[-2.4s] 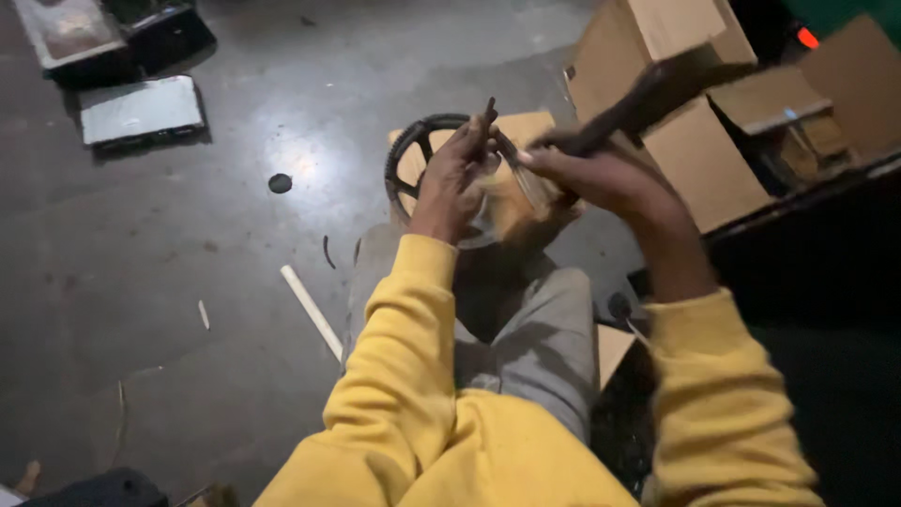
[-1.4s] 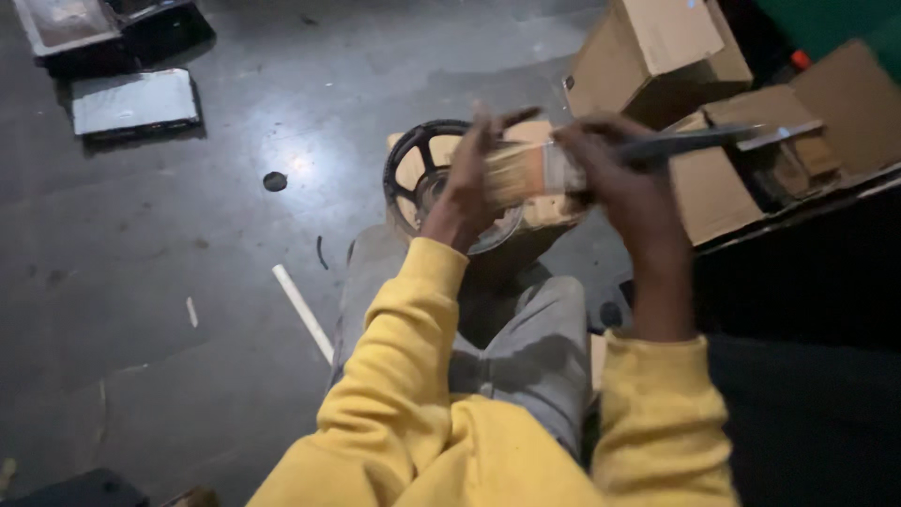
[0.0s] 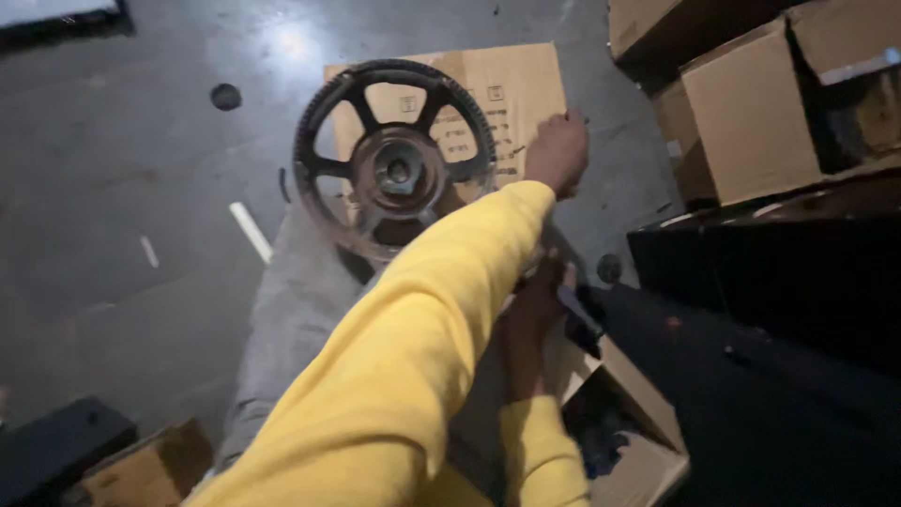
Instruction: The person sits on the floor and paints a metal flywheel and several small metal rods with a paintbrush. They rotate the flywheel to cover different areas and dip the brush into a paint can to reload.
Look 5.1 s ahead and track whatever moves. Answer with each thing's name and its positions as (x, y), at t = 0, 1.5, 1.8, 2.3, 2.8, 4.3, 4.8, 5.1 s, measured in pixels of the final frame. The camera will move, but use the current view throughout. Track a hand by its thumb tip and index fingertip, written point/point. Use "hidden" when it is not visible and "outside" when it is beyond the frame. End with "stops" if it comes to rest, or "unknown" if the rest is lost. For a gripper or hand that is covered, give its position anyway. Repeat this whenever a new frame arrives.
paintbrush with black handle: (563, 293) (546, 186) (554, 220) (515, 298) (519, 300) (521, 298) (497, 284) (499, 284)
round spoked metal wheel: (397, 166) (379, 162) (382, 167) (376, 169) (392, 179) (386, 188) (409, 177) (407, 176)
curved black strip: (574, 127) (544, 109) stops
curved black strip: (467, 101) (441, 94) (437, 102) (432, 101) (464, 110) (471, 128) hidden hidden
left hand: (576, 145)/(570, 123) (435, 251)/(427, 239) (438, 265)/(427, 238) (463, 226)/(469, 189) (474, 223)/(485, 201) (446, 244)/(463, 205) (495, 132)/(501, 117) (488, 128)/(502, 116)
right hand: (555, 260)/(556, 259) (517, 183)/(507, 197) (525, 209)/(518, 213) (508, 288)/(508, 276) (509, 287)/(508, 278) (519, 277)/(516, 275) (490, 270)/(495, 265) (485, 268)/(491, 266)

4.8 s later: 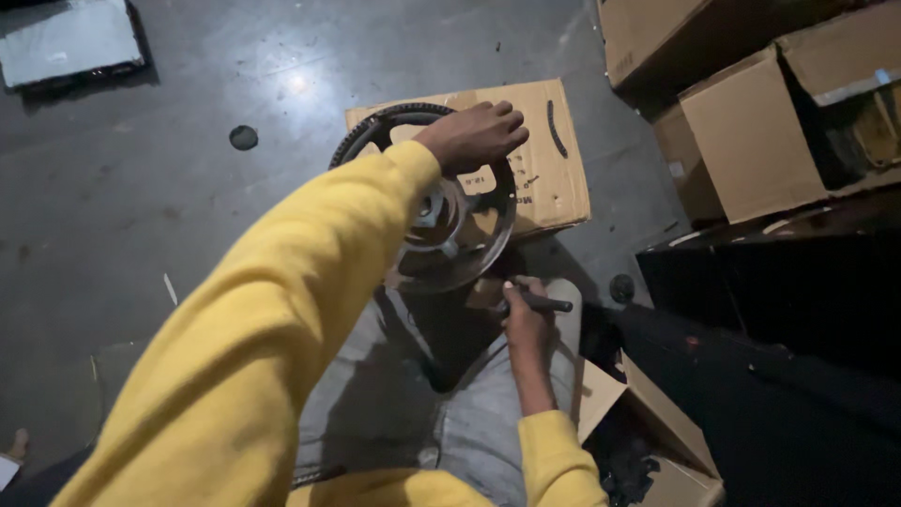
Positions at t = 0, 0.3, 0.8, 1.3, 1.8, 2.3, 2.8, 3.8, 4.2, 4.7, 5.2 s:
paintbrush with black handle: (518, 299) (519, 298) (515, 298) (516, 299) (520, 298) (518, 298) (526, 295) (662, 259) (653, 265) (666, 289) (765, 306)
round spoked metal wheel: (425, 203) (424, 201) (419, 202) (421, 203) (425, 202) (422, 197) (425, 197) (404, 373) stops
curved black strip: hidden hidden hidden hidden hidden hidden (477, 121) (507, 113) (562, 119) (592, 157) (620, 210)
left hand: (504, 153)/(508, 138) (497, 150)/(510, 138) (499, 152)/(506, 134) (501, 152)/(504, 137) (498, 155)/(511, 140) (491, 164)/(503, 155) (471, 145)/(484, 129) (552, 172)/(543, 148) (582, 188)/(598, 152) (581, 204)/(632, 174) (590, 261)/(640, 236)
right hand: (510, 286)/(514, 280) (505, 284)/(510, 281) (503, 284)/(507, 281) (505, 284)/(509, 281) (508, 286)/(512, 283) (509, 283)/(513, 277) (516, 283)/(517, 282) (574, 228)/(589, 202) (590, 224)/(596, 221) (619, 223)/(628, 226) (716, 245)/(771, 189)

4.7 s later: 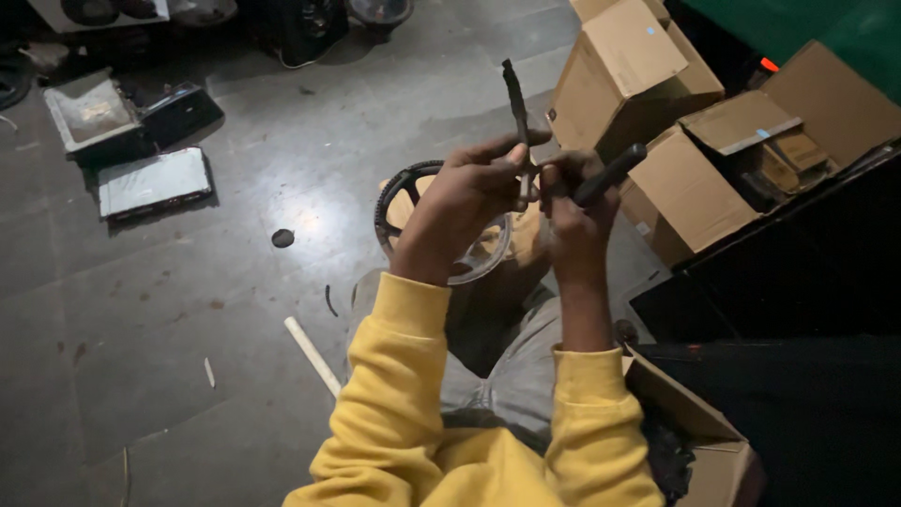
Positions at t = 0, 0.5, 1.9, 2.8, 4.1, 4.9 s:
paintbrush with black handle: (580, 200) (632, 197) (699, 236) (699, 232) (647, 203) (625, 196)
curved black strip: (522, 130) (537, 140) (638, 175) (631, 179) (585, 183) (575, 170)
left hand: (520, 147)/(545, 138) (527, 165)/(552, 159) (609, 198)/(605, 232) (603, 209)/(600, 231) (575, 209)/(551, 231) (550, 187)/(552, 223)
right hand: (546, 167)/(550, 167) (596, 167)/(611, 134) (659, 158)/(738, 151) (653, 162)/(782, 159) (606, 157)/(651, 166) (581, 165)/(604, 132)

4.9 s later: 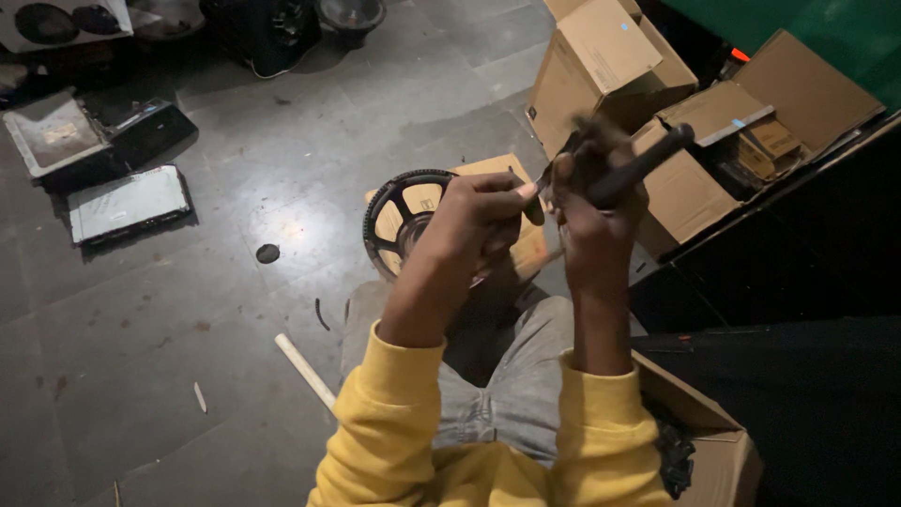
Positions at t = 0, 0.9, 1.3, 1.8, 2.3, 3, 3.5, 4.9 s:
paintbrush with black handle: (598, 194) (578, 225) (598, 208) (580, 207) (572, 202) (583, 203) (571, 208) (579, 210)
curved black strip: (549, 172) (490, 157) (465, 141) (493, 146) (510, 153) (493, 152) (510, 147) (547, 143)
left hand: (526, 189)/(530, 224) (471, 152)/(495, 186) (455, 146)/(489, 146) (498, 171)/(498, 152) (491, 186)/(509, 141) (491, 170)/(514, 149) (509, 167)/(522, 131) (529, 187)/(540, 136)
right hand: (555, 167)/(574, 135) (528, 218)/(532, 211) (555, 176)/(549, 174) (519, 185)/(535, 171) (526, 178)/(537, 169) (547, 167)/(558, 155) (520, 170)/(522, 165) (546, 166)/(545, 172)

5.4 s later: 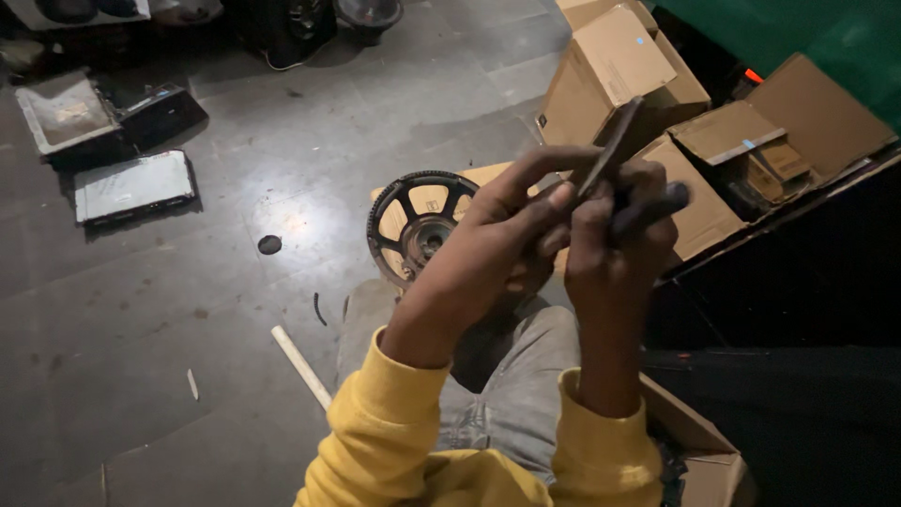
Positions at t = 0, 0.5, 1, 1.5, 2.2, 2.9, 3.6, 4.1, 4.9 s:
paintbrush with black handle: (622, 225) (661, 234) (658, 241) (690, 239) (679, 231) (586, 160) (516, 212) (523, 194) (509, 265)
curved black strip: (602, 162) (594, 167) (617, 166) (622, 184) (516, 162) (465, 173) (454, 182) (452, 189) (418, 143)
left hand: (564, 190)/(598, 158) (556, 190)/(587, 179) (590, 201)/(608, 176) (589, 202)/(616, 185) (506, 181)/(506, 190) (449, 184)/(467, 188) (452, 190)/(462, 186) (450, 192)/(470, 190) (404, 156)/(442, 152)
right hand: (595, 195)/(596, 196) (609, 183)/(678, 150) (605, 174)/(657, 184) (647, 185)/(707, 149) (771, 240)/(744, 187) (548, 168)/(541, 178) (497, 214)/(493, 213) (515, 191)/(518, 171) (477, 256)/(454, 214)

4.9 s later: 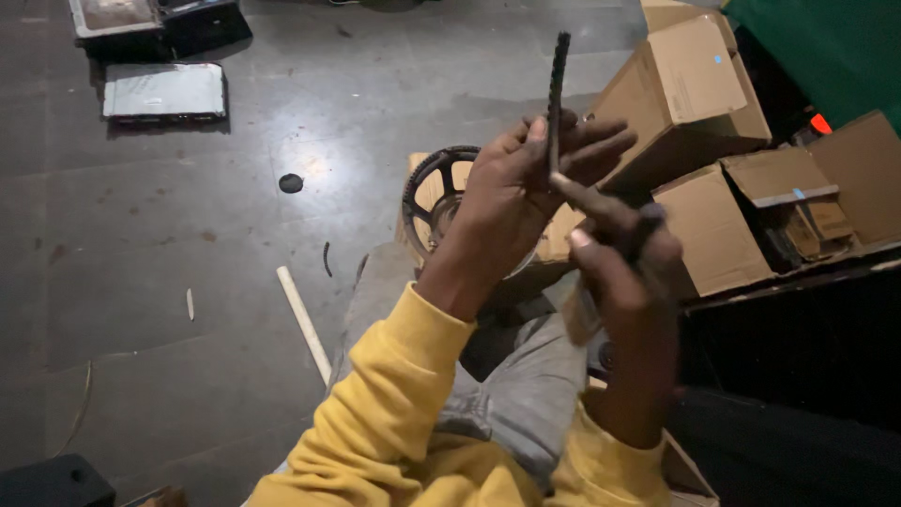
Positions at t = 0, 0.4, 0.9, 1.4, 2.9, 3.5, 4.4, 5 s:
paintbrush with black handle: (612, 268) (558, 238) (699, 318) (667, 302) (546, 322) (582, 283) (544, 190) (556, 219)
round spoked metal wheel: (462, 215) (462, 215) (462, 215) (462, 215) (462, 215) (476, 220) (487, 225) (496, 251)
curved black strip: (555, 110) (545, 110) (558, 100) (574, 118) (579, 240) (569, 218) hidden hidden
left hand: (532, 121)/(575, 127) (525, 113)/(558, 127) (534, 107)/(575, 118) (563, 130)/(595, 151) (508, 201)/(509, 199) (409, 203)/(417, 212) (487, 157)/(480, 174) (499, 193)/(489, 209)
right hand: (579, 248)/(567, 197) (535, 235)/(544, 135) (709, 240)/(663, 250) (645, 231)/(623, 246) (574, 258)/(561, 268) (594, 233)/(579, 241) (512, 169)/(518, 186) (526, 206)/(526, 216)

